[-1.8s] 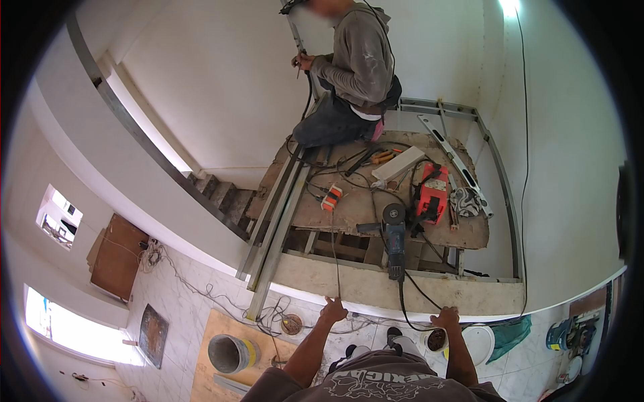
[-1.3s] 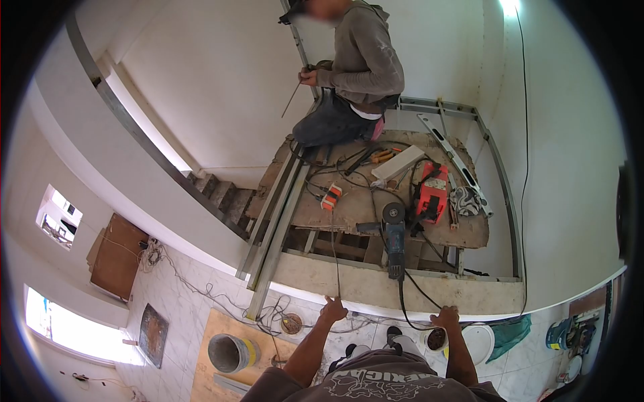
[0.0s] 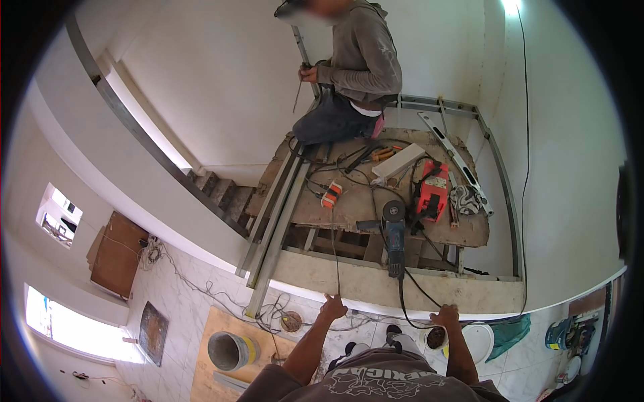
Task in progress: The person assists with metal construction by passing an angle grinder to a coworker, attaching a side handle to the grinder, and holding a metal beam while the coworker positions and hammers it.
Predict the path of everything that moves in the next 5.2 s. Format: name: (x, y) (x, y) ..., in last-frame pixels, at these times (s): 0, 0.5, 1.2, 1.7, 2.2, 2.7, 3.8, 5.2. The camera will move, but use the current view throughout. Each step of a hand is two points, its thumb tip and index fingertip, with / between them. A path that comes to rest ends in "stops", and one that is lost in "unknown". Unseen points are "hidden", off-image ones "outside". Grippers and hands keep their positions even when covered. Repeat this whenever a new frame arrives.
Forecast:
left hand: (346, 308)/(335, 299) (346, 309)/(335, 296) (346, 308)/(336, 299) (345, 308)/(336, 297) (347, 308)/(336, 300) (346, 308)/(336, 299) (323, 384)/(316, 384) (349, 392)/(347, 395)
right hand: (429, 318)/(445, 309) (429, 318)/(445, 309) (429, 318)/(444, 309) (429, 316)/(445, 309) (429, 316)/(444, 309) (429, 317)/(444, 310) (416, 184)/(441, 173) (428, 182)/(435, 158)

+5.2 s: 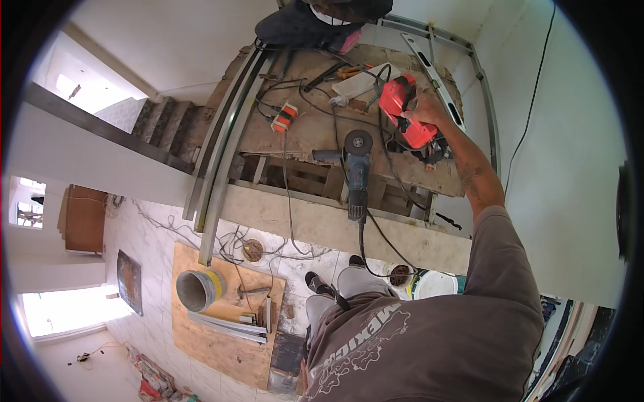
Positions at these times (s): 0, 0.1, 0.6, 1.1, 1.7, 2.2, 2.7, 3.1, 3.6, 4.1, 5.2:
steel beam with yellow-painted end: (223, 136) (223, 136) (223, 136) (223, 136) (223, 136) (223, 136) (223, 136) (223, 136) (223, 136) (223, 136) (177, 58)
left hand: (309, 339)/(308, 341) (309, 340)/(308, 341) (311, 341)/(312, 342) (305, 333)/(306, 333) (274, 287)/(275, 285) (272, 285)/(273, 285) (253, 295)/(255, 293) (260, 294)/(262, 292) (209, 242)/(211, 237) (124, 112)/(124, 105) (144, 91)/(137, 88)
right hand: (405, 114)/(417, 87) (404, 118)/(414, 88) (398, 122)/(402, 89) (399, 123)/(411, 96) (377, 220)/(381, 212) (313, 254)/(314, 248) (287, 267)/(290, 261) (297, 264)/(303, 259) (303, 251)/(307, 246) (303, 244)/(308, 240) (272, 232)/(277, 229)

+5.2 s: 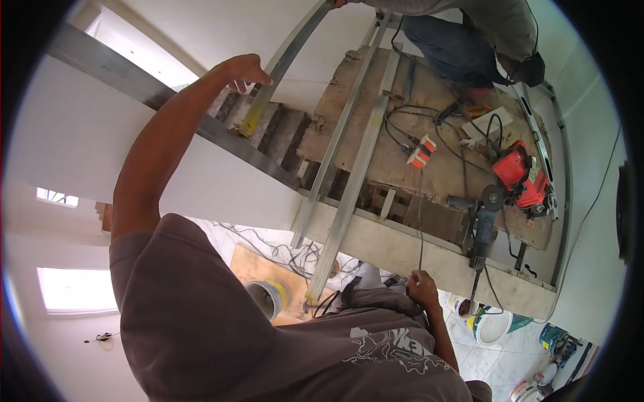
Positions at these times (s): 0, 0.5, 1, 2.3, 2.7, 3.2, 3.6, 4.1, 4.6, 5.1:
steel beam with yellow-painted end: (290, 48) (289, 53) (281, 52) (298, 30) (300, 27) (293, 32) (290, 35) (296, 32) (301, 34) (301, 34)
left hand: (272, 83)/(253, 77) (276, 91)/(268, 84) (278, 83)/(263, 73) (276, 81)/(260, 70) (276, 80)/(260, 70) (275, 75)/(257, 65) (273, 75)/(257, 69) (263, 78)/(252, 63) (388, 187)/(387, 167) (379, 270)/(378, 262)

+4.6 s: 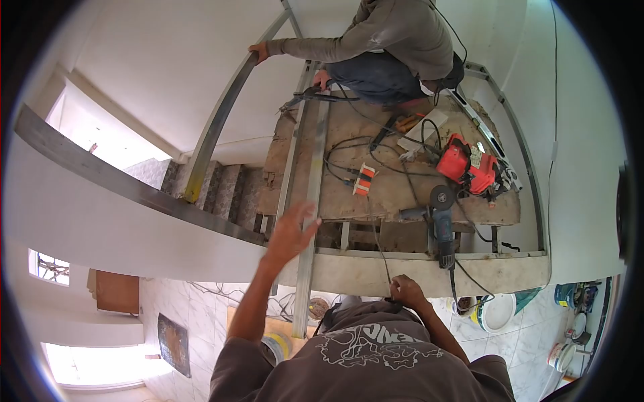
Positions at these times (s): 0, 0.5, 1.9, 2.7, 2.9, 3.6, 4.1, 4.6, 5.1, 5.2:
left hand: (317, 222)/(313, 206) (348, 296)/(346, 289) (343, 296)/(339, 290) (345, 299)/(341, 293) (345, 299)/(342, 293) (345, 299)/(341, 294) (346, 294)/(342, 290) (315, 221)/(309, 216) (219, 148)/(207, 154) (221, 152)/(212, 160)

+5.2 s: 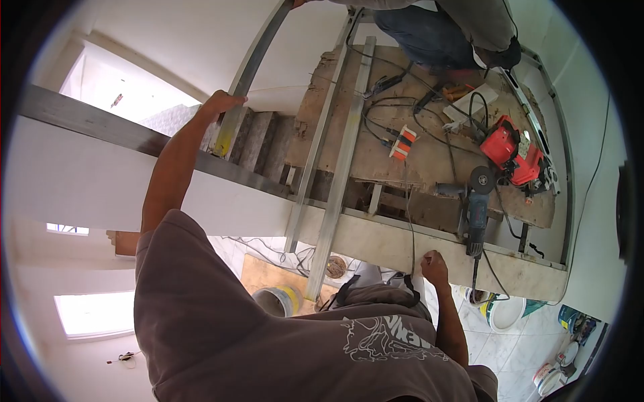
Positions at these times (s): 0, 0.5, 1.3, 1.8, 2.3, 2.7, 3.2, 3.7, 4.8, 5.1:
steel beam with yellow-painted end: (255, 54) (257, 47) (261, 39) (249, 64) (250, 61) (247, 66) (242, 79) (244, 75) (263, 38) (257, 49)
right hand: (424, 259)/(428, 256) (424, 257)/(428, 256) (425, 258)/(428, 256) (424, 258)/(427, 256) (424, 258)/(427, 256) (424, 256)/(427, 255) (424, 256)/(428, 256) (438, 238)/(439, 236) (440, 225)/(445, 222) (440, 224)/(443, 224)

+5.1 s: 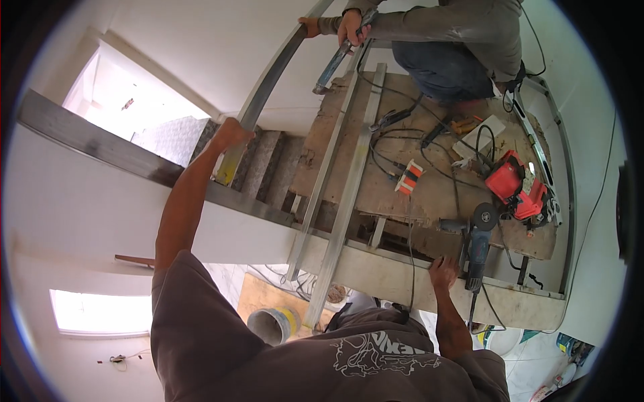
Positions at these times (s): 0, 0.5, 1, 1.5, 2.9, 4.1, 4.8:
steel beam with yellow-painted end: (270, 76) (264, 89) (260, 93) (259, 91) stops
left hand: (255, 134)/(244, 139) (253, 110)/(237, 120) stops

